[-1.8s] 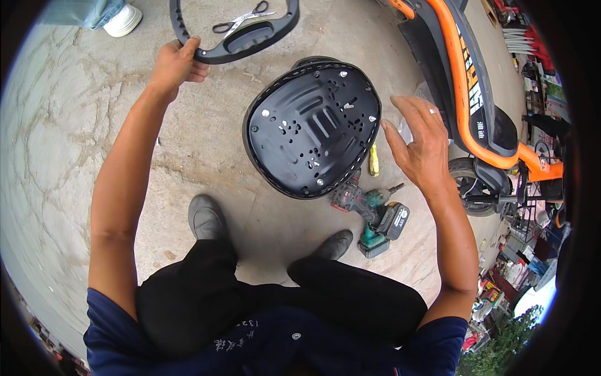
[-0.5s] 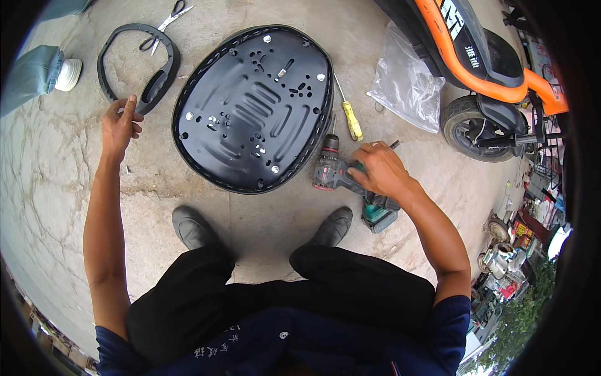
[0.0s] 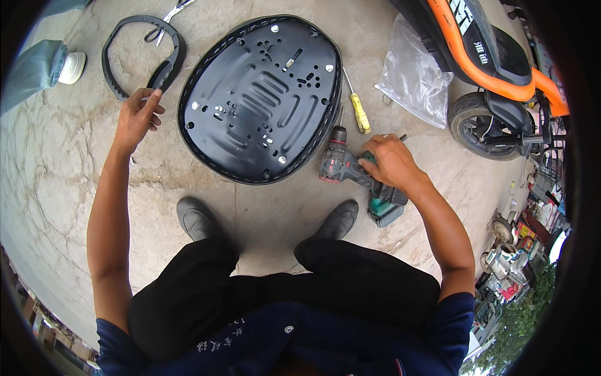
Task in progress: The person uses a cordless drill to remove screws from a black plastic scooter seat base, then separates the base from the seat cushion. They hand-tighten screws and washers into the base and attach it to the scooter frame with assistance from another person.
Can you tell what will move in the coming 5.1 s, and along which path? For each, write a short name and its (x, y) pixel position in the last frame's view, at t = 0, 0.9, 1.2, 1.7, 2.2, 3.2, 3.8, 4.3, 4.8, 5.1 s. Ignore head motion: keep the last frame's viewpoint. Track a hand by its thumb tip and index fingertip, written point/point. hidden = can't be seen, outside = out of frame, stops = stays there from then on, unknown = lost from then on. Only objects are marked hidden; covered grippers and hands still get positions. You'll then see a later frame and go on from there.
grey and red cordless drill: (355, 169) (361, 169) (358, 168) (416, 168) (414, 166) (401, 162) stops
green cordless impact wrench: (383, 197) (383, 197) (383, 197) (383, 197) (383, 197) (377, 180) (376, 179) (380, 180) (394, 202) (328, 225)
left hand: (160, 90)/(158, 96) (158, 96)/(181, 95) (197, 111)/(201, 104) (204, 115)/(206, 104) (206, 119)/(206, 108) (216, 119)/(212, 103) (215, 120)/(212, 103) (213, 123)/(210, 106) (218, 124)/(213, 101) (220, 123)/(216, 104)
right hand: (365, 164)/(369, 154) (356, 191)/(362, 172) (366, 182)/(362, 151) (414, 182)/(428, 159) (414, 187)/(425, 162) (372, 190)/(391, 178) (371, 187)/(389, 168) (377, 188)/(395, 164) (393, 210)/(394, 199) (363, 231)/(364, 216)

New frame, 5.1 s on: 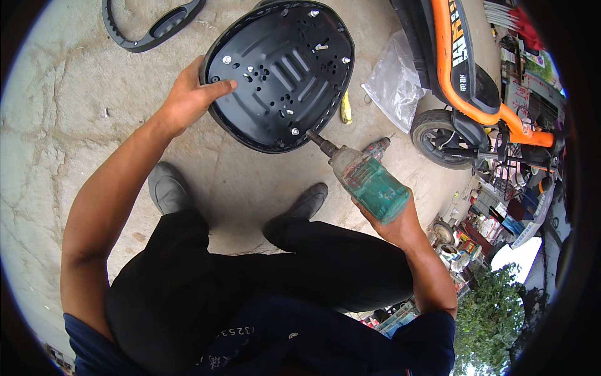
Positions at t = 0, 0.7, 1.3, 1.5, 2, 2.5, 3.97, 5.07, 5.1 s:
green cordless impact wrench: (370, 183) (305, 104) (312, 108) (319, 114) (324, 121) (319, 132) (369, 130) (138, 37) (144, 38)
black scooter seat cushion: (279, 75) (279, 79) (278, 83) (278, 84) (277, 84) (278, 85) (274, 64) (280, 71) (280, 71)
left hand: (234, 81)/(225, 63) (237, 89)/(224, 67) (237, 92)/(221, 67) (238, 93)/(222, 68) (240, 95)/(223, 70) (236, 93)/(220, 69) (299, 140)/(298, 134) (223, 90)/(222, 73) (223, 89)/(222, 72)
right hand: (357, 204)/(357, 191) (339, 193)/(344, 187) (326, 194)/(327, 193) (327, 196)/(329, 196) (324, 199)/(324, 196) (326, 205)/(328, 200) (361, 208)/(363, 181) (294, 160)/(295, 153) (293, 158)/(295, 152)

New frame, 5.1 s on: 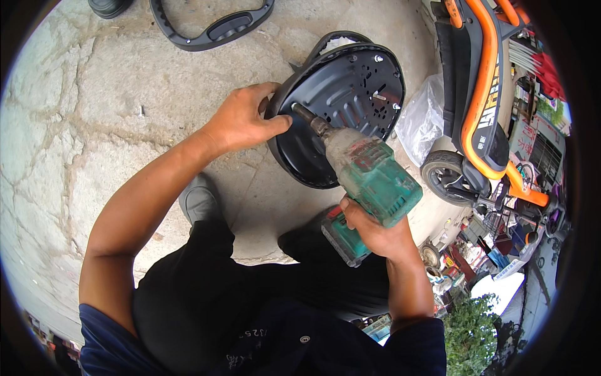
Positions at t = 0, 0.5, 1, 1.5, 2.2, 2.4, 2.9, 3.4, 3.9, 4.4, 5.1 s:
green cordless impact wrench: (370, 183) (370, 170) (369, 179) (373, 182) (402, 187) (423, 170) (423, 138) (431, 125) (445, 104) (445, 112) (443, 159)
left hand: (284, 120)/(281, 97) (286, 121)/(283, 105) (287, 123)/(283, 105) (287, 124)/(280, 97) (291, 118)/(300, 103) (298, 115)/(300, 107) (313, 50)/(294, 64) (323, 93)/(300, 73) (323, 100)/(305, 78) (325, 102)/(304, 81) (363, 74)/(371, 58)
right hand: (346, 205)/(347, 199) (352, 201)/(351, 185) (353, 204)/(350, 191) (358, 204)/(355, 196) (380, 207)/(380, 199) (403, 181)/(404, 174) (407, 147)/(404, 129) (415, 132)/(414, 123) (430, 116)/(429, 110) (430, 125)/(431, 119) (430, 177)/(426, 154)

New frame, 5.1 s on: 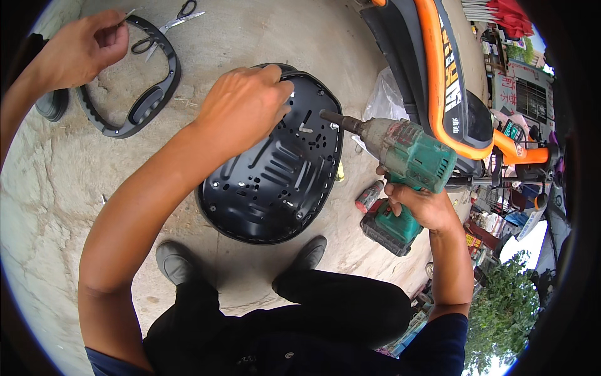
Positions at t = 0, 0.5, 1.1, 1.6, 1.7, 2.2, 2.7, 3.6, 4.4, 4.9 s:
green cordless impact wrench: (404, 169) (399, 178) (394, 149) (400, 161) (401, 164) (402, 218) (338, 238) (330, 238) (372, 230) (372, 230)
silver bolt with washer: (334, 126) (334, 126) (334, 126) (334, 126) (334, 126) (334, 126) (329, 122) (335, 124) (341, 141) (334, 137)
left hand: (279, 108)/(282, 87) (294, 85)/(290, 85) (238, 112)/(227, 113) (236, 124)/(225, 123) (236, 124)/(225, 123) (280, 123)/(274, 92) (312, 122)/(313, 111) (316, 119)/(320, 113) (317, 138)/(323, 131) (321, 138)/(312, 126)
right hand: (392, 195)/(382, 170) (384, 194)/(379, 178) (388, 172)/(383, 149) (389, 178)/(390, 174) (390, 182)/(390, 178) (384, 232)/(383, 224) (331, 246)/(341, 227) (320, 250)/(330, 226) (325, 145)/(332, 128) (320, 139)/(327, 129)

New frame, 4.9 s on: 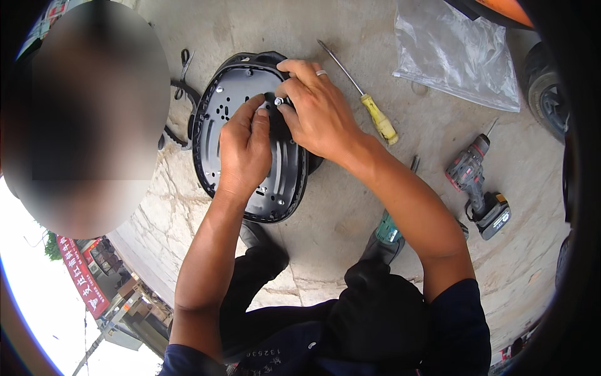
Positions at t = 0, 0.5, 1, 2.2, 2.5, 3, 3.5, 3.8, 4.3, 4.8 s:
green cordless impact wrench: (391, 227) (391, 227) (391, 227) (398, 167) (383, 156) (367, 146) (370, 143) (374, 143) (390, 145) (415, 157)
silver bolt with washer: (279, 102) (286, 101) (296, 99) (308, 102) hidden hidden hidden hidden hidden (321, 90)
left hand: (264, 110)/(265, 98) (270, 109)/(284, 99) (283, 98)/(297, 98) (294, 106)/(314, 99) (298, 108)/(319, 98) (300, 111)/(319, 95) (300, 100)/(319, 95) (302, 99)/(320, 96) (322, 108)/(317, 99) (323, 102)/(315, 101)
right hand: (288, 105)/(287, 92) (295, 106)/(292, 91) (422, 215)/(432, 190) (393, 183)/(398, 167) (391, 174)/(391, 149) (383, 162)/(385, 143) (385, 157)/(385, 140) (388, 158)/(386, 139) (397, 165)/(394, 137) (413, 177)/(414, 153)

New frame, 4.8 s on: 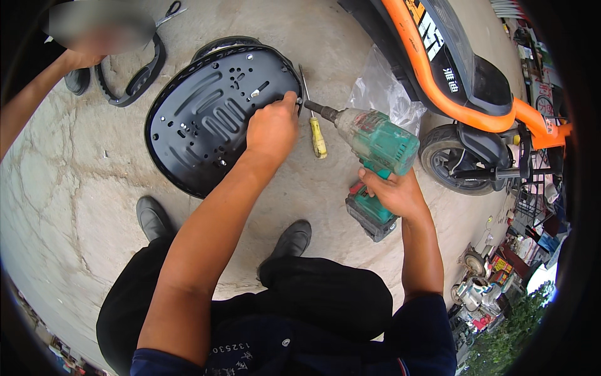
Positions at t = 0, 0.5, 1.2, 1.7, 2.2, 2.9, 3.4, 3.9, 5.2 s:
green cordless impact wrench: (378, 158) (339, 197) (318, 208) stops
silver bolt with washer: (299, 101) (291, 96) (290, 93) (289, 88) (299, 124) hidden hidden hidden hidden
left hand: (295, 111)/(289, 107) (284, 107)/(278, 105) (283, 106)/(278, 106) (281, 105)/(277, 106) (273, 101)/(270, 101) (274, 87)/(271, 87) (275, 101)/(272, 98) (277, 136)/(275, 118) (181, 187)/(193, 204)
right hand: (364, 174)/(363, 160) (335, 217)/(348, 197) (302, 104)/(304, 93) (300, 93)/(303, 85) (290, 115)/(288, 126) (297, 106)/(291, 118) (269, 130)/(278, 135) (272, 121)/(278, 135) (292, 113)/(294, 139)

